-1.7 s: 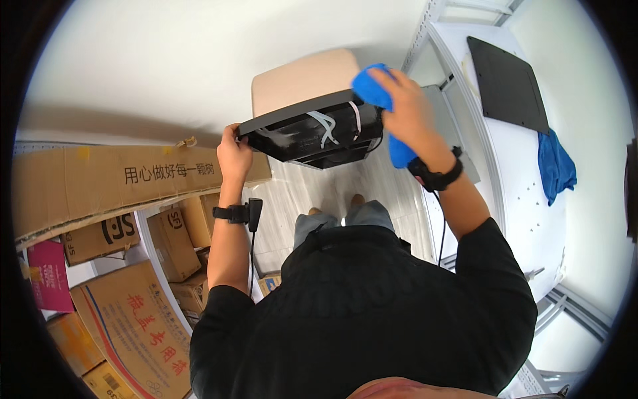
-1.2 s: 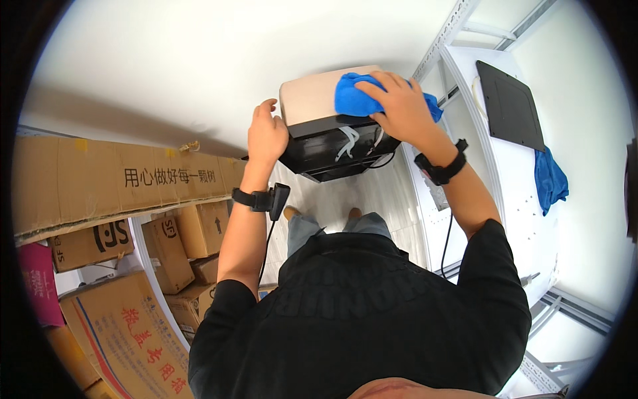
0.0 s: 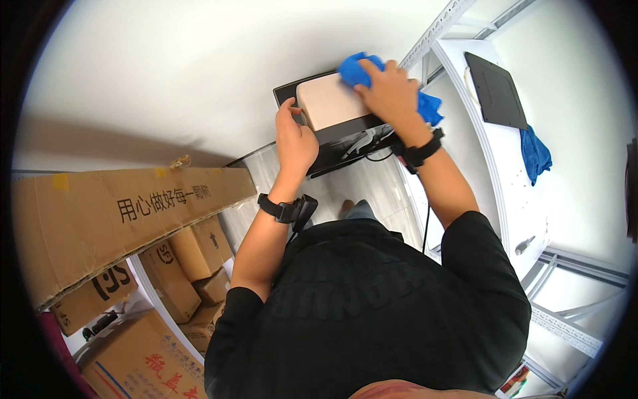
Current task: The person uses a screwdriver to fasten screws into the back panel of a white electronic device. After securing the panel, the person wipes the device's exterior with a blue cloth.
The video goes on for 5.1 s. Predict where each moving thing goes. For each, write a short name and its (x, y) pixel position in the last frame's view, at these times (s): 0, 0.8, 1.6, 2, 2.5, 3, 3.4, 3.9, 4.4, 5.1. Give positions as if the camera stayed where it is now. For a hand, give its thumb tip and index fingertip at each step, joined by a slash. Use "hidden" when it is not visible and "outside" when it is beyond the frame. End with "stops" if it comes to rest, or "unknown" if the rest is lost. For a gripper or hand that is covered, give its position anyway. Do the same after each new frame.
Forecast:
blue cleaning cloth: (363, 72) (401, 86) (361, 101) (403, 96) (324, 138) (418, 98) (415, 122) (327, 153) (353, 136) (332, 151)
left hand: (295, 128)/(289, 100) (292, 131)/(282, 104) (282, 134)/(280, 109) (284, 134)/(282, 110) (271, 128)/(276, 119) (289, 126)/(292, 110) (292, 118)/(296, 108) stops
right hand: (359, 88)/(363, 64) (404, 99)/(399, 78) (364, 120)/(358, 99) (405, 112)/(404, 93) (307, 158)/(293, 139) (416, 116)/(423, 92) (414, 141)/(420, 113) (341, 164)/(328, 140) (357, 147)/(363, 118) (327, 161)/(337, 130)

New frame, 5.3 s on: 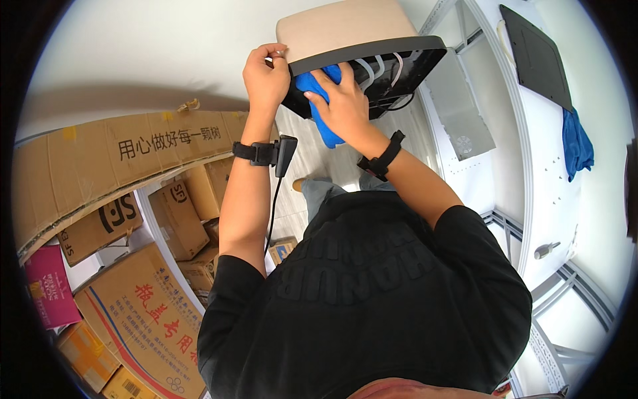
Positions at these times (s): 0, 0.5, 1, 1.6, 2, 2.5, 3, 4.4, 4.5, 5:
blue cleaning cloth: (317, 87) (311, 85) (344, 77) (346, 76) (311, 86) (311, 84) (346, 78) (406, 94) (405, 93) (394, 87)
left hand: (278, 58)/(283, 48) (274, 58)/(280, 48) (278, 59)/(281, 49) (276, 59)/(281, 50) (275, 60)/(280, 50) (273, 59)/(279, 49) (274, 60)/(279, 50) (378, 86)/(395, 60) (378, 85)/(396, 60) (353, 85)/(354, 61)
right hand: (309, 99)/(310, 70) (319, 98)/(304, 67) (349, 89)/(341, 57) (352, 86)/(341, 58) (312, 97)/(309, 66) (322, 98)/(302, 68) (355, 92)/(339, 60) (410, 118)/(408, 85) (409, 117)/(408, 84) (400, 110)/(394, 78)

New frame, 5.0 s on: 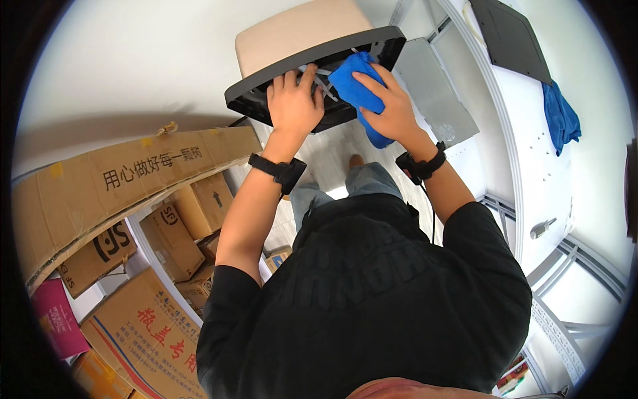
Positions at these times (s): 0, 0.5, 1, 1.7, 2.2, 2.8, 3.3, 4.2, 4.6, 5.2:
blue cleaning cloth: (357, 85) (331, 73) (332, 70) (327, 78) (339, 76) (333, 74) (336, 73) (350, 73) (361, 76) (349, 102)
left hand: (317, 89)/(314, 65) (302, 100)/(298, 74) (297, 98)/(296, 73) (296, 101)/(297, 78) (296, 101)/(296, 77) (296, 98)/(296, 76) (295, 101)/(297, 77) (311, 91)/(310, 66) (309, 86)/(317, 65) (312, 88)/(320, 69)
right hand: (367, 108)/(355, 76) (336, 86)/(328, 54) (343, 79)/(333, 50) (334, 88)/(324, 54) (358, 95)/(337, 65) (340, 84)/(342, 49) (343, 86)/(339, 49) (366, 96)/(350, 65) (374, 94)/(363, 64) (365, 120)/(347, 93)

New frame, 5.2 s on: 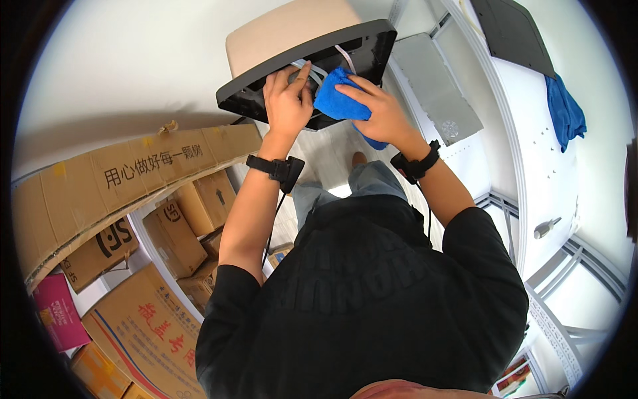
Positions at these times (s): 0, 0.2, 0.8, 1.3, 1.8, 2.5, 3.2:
blue cleaning cloth: (341, 97) (330, 105) (255, 121) (257, 129) (259, 145) (262, 128) (266, 126)
left hand: (304, 83)/(311, 64) (299, 87)/(306, 73) (223, 91)/(223, 82) stops
right hand: (358, 115)/(338, 88) (351, 119)/(326, 99) (272, 128)/(241, 114) (269, 136)/(243, 117) (278, 146)/(251, 135) (281, 134)/(256, 122) (285, 127)/(254, 123)

